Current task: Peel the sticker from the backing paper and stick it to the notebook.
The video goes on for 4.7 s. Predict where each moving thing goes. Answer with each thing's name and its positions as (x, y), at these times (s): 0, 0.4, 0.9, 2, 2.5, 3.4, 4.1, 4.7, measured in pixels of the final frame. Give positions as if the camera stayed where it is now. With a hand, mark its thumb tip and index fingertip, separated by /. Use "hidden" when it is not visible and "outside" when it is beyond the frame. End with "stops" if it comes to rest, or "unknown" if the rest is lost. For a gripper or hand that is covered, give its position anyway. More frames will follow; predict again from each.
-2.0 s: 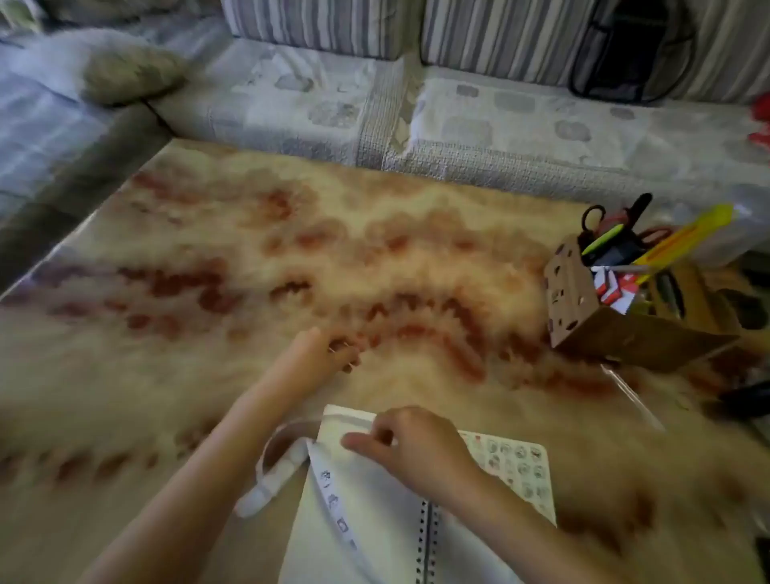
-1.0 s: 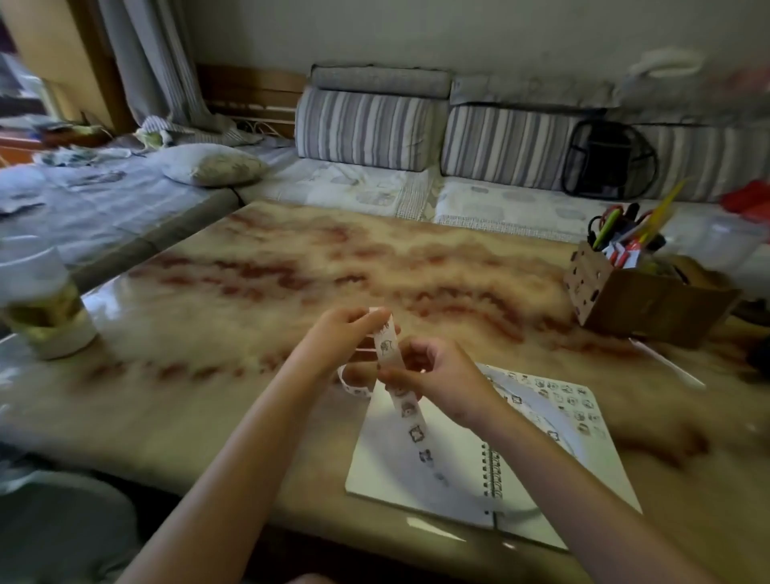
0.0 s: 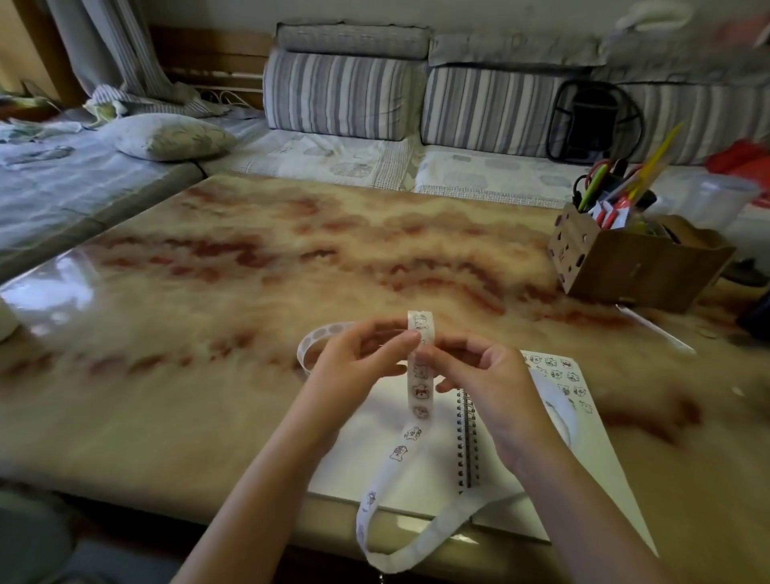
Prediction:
long white sticker backing strip: (417, 415) (423, 420) (324, 425) (428, 374) (428, 396) (463, 419) (437, 436) (427, 433)
small round cartoon sticker: hidden hidden hidden (436, 296) (432, 330) (456, 348) (466, 346) (464, 351)
small round cartoon sticker with red heart: hidden hidden hidden (434, 320) (431, 357) (458, 375) hidden hidden
small round cartoon sticker: hidden hidden hidden hidden (429, 381) (460, 400) hidden hidden
small round cartoon sticker: hidden hidden hidden hidden (426, 407) (462, 429) hidden hidden
small round cartoon sticker: hidden hidden hidden hidden (425, 434) (466, 456) hidden hidden
left hand: (417, 338)/(420, 326) (418, 346)/(418, 339) (316, 346)/(321, 334) (442, 373)/(439, 355) (433, 344)/(431, 330) (461, 367)/(460, 344) (459, 357)/(462, 348) (450, 354)/(454, 349)
right hand: (419, 346)/(417, 338) (433, 360)/(430, 348) (402, 323)/(395, 322) (425, 333)/(426, 330) (453, 338)/(457, 332) (461, 346)/(463, 343) (467, 343)/(456, 347) (468, 348)/(460, 355)

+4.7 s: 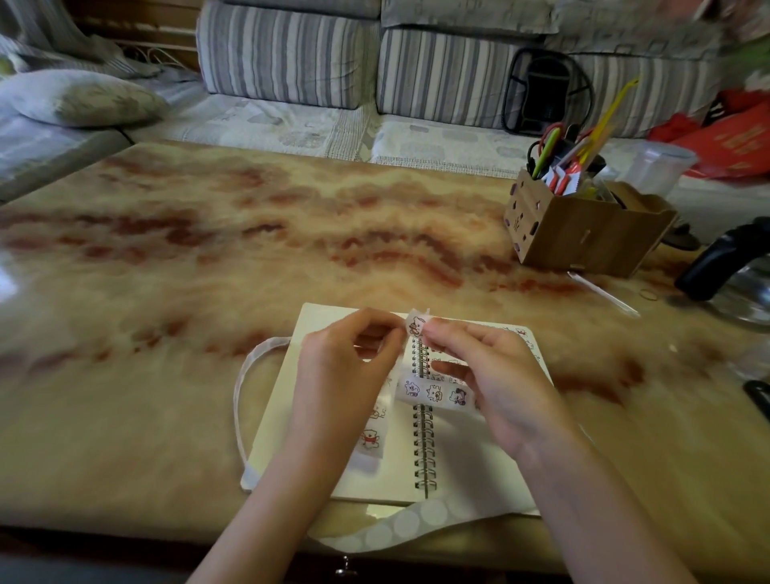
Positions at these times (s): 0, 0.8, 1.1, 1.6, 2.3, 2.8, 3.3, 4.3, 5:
long white sticker backing strip: (378, 415) (450, 400) (455, 399) (454, 399) (452, 398) (453, 399) (449, 400) (463, 422) (456, 422)
small round cartoon sticker: (416, 325) (516, 378) (512, 384) stops
left hand: (402, 330)/(405, 324) (425, 367)/(427, 372) (425, 370)/(425, 379) (424, 370)/(423, 381) (423, 371)/(423, 381) (426, 371)/(423, 381) (423, 358)/(425, 364) (464, 347)/(462, 341) (454, 347)/(466, 349)
right hand: (420, 322)/(412, 331) (516, 374)/(518, 372) (512, 379)/(513, 379) (512, 381)/(512, 381) (511, 384)/(510, 382) (501, 381)/(511, 379) (509, 384)/(517, 372) (472, 351)/(471, 344) (469, 352)/(468, 343)

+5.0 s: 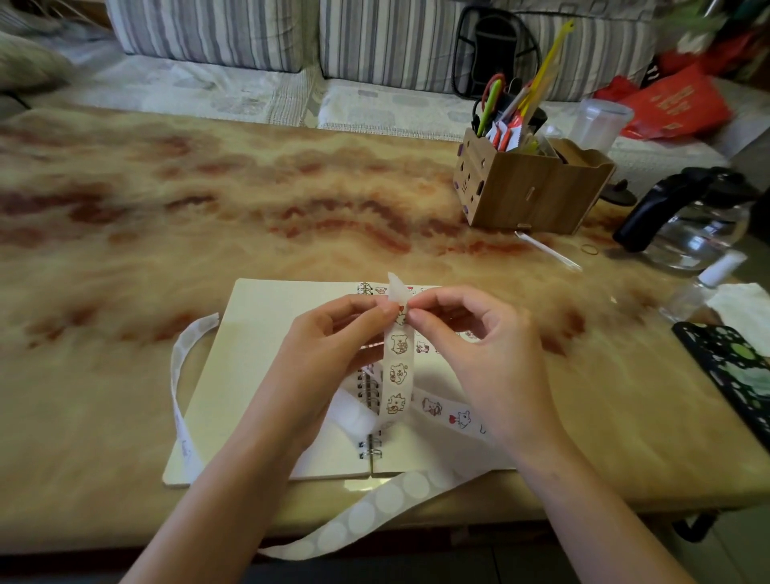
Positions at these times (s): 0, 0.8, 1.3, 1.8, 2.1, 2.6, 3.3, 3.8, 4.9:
long white sticker backing strip: (397, 388) (419, 389) (397, 396) (381, 404) (376, 408) (376, 410) (377, 410) (377, 409) (412, 384)
small round cartoon sticker with red heart: (401, 317) (408, 322) (406, 329) (492, 334) (479, 346) stops
small round cartoon sticker: (399, 343) (418, 351) (401, 358) (388, 366) (383, 369) (384, 371) (386, 370) (387, 370) (403, 338)
small round cartoon sticker: (398, 373) (422, 379) (399, 389) (383, 395) (379, 398) (379, 398) (381, 397) (382, 398) (409, 366)
small round cartoon sticker: (395, 403) (393, 411) (392, 415) (373, 422) (370, 427) (371, 428) (371, 425) (371, 426) (414, 394)
left hand: (392, 310)/(407, 312) (397, 307)/(409, 320) (387, 311)/(396, 324) (379, 320)/(387, 336) (375, 325)/(381, 341) (378, 326)/(384, 340) (378, 326)/(386, 340) (378, 326)/(386, 340) (384, 299)/(396, 333)
right hand: (407, 314)/(405, 305) (406, 325)/(413, 321) (405, 329)/(411, 329) (493, 330)/(495, 331) (480, 342)/(479, 340) (477, 344)/(480, 345) (473, 348)/(477, 347) (479, 343)/(488, 334) (402, 336)/(402, 324)

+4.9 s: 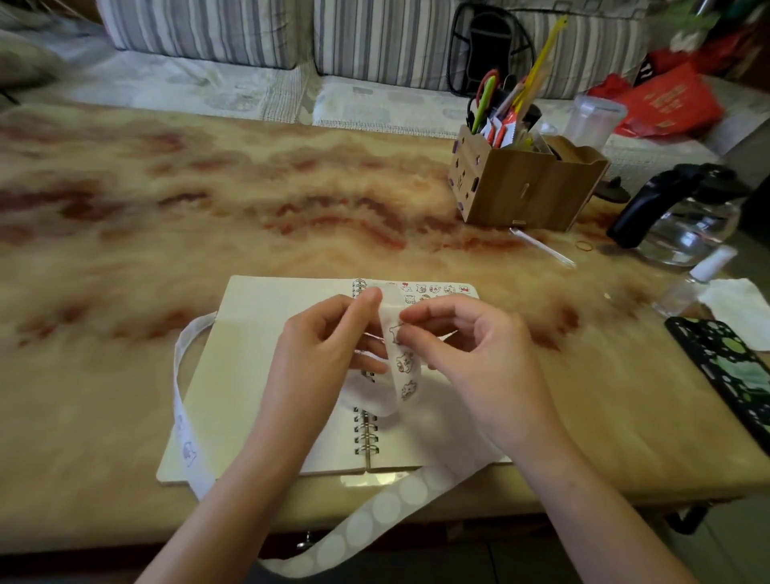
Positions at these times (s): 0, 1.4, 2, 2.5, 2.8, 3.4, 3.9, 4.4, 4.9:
long white sticker backing strip: (407, 379) (384, 384) (384, 388) (384, 389) (383, 389) (383, 390) (382, 372) (392, 367) (389, 370)
small round cartoon sticker: (398, 334) (497, 321) (491, 343) (491, 345) (489, 347) (487, 345) hidden hidden hidden
small round cartoon sticker: (404, 361) (385, 364) (384, 369) (386, 372) (385, 372) (385, 373) (380, 354) (387, 339) (389, 343)
small round cartoon sticker: (409, 389) (383, 390) (381, 395) (383, 398) (381, 398) (381, 398) (382, 378) (394, 362) (393, 367)
left hand: (379, 294)/(391, 328) (374, 316)/(380, 326) (374, 324)/(375, 338) (375, 325)/(378, 338) (375, 326)/(378, 338) (373, 326)/(377, 339) (365, 309)/(374, 319) (370, 309)/(382, 328) (378, 326)/(387, 336)
right hand: (397, 332)/(397, 319) (496, 317)/(496, 317) (491, 337)/(490, 337) (491, 339)/(489, 339) (486, 341)/(489, 341) (475, 335)/(495, 331) (427, 306)/(426, 310) (391, 338)/(390, 326) (393, 340)/(389, 332)

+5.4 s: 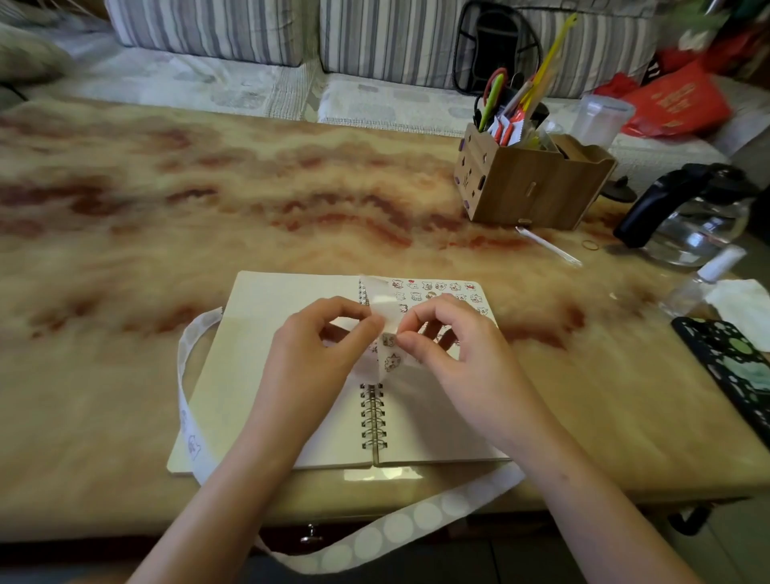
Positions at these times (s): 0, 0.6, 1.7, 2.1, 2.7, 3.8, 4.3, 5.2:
long white sticker backing strip: (390, 370) (393, 386) (395, 403) (395, 403) (396, 404) (404, 404) stops
small round cartoon sticker: (389, 340) (407, 336) (393, 357) (391, 358) (389, 358) hidden hidden hidden
small round cartoon sticker: (392, 361) (369, 363) (358, 371) (357, 370) (356, 370) (364, 353) (368, 333) (372, 336)
left hand: (380, 313)/(382, 317) (357, 318)/(356, 334) (344, 326)/(345, 343) (345, 327)/(346, 342) (345, 327)/(346, 343) (345, 308)/(351, 320) (349, 297)/(367, 323) (364, 313)/(375, 328)
right hand: (393, 333)/(396, 339) (410, 330)/(411, 331) (391, 347)/(391, 354) (388, 347)/(390, 353) (383, 348)/(400, 337) (388, 316)/(388, 323) (374, 336)/(370, 326) (380, 336)/(378, 328)

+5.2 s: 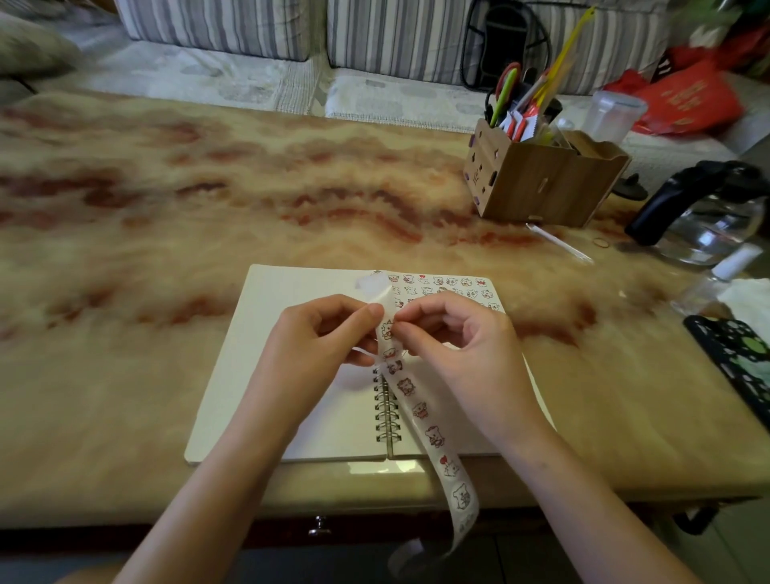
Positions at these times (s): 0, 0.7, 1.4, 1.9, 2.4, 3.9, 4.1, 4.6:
small round cartoon sticker: (387, 330) (384, 335) (426, 342) (418, 349) (420, 352) (419, 351) hidden hidden
left hand: (379, 307)/(390, 322) (377, 312)/(388, 326) (354, 310)/(364, 325) (355, 311)/(363, 323) (358, 312)/(366, 324) (362, 301)/(376, 311) (359, 293)/(371, 301) (378, 312)/(387, 324)
right hand: (395, 330)/(394, 321) (387, 331)/(390, 330) (425, 339)/(428, 339) (421, 346)/(420, 345) (420, 346)/(419, 348) (418, 302)/(417, 313) (387, 329)/(390, 322) (393, 329)/(390, 319)

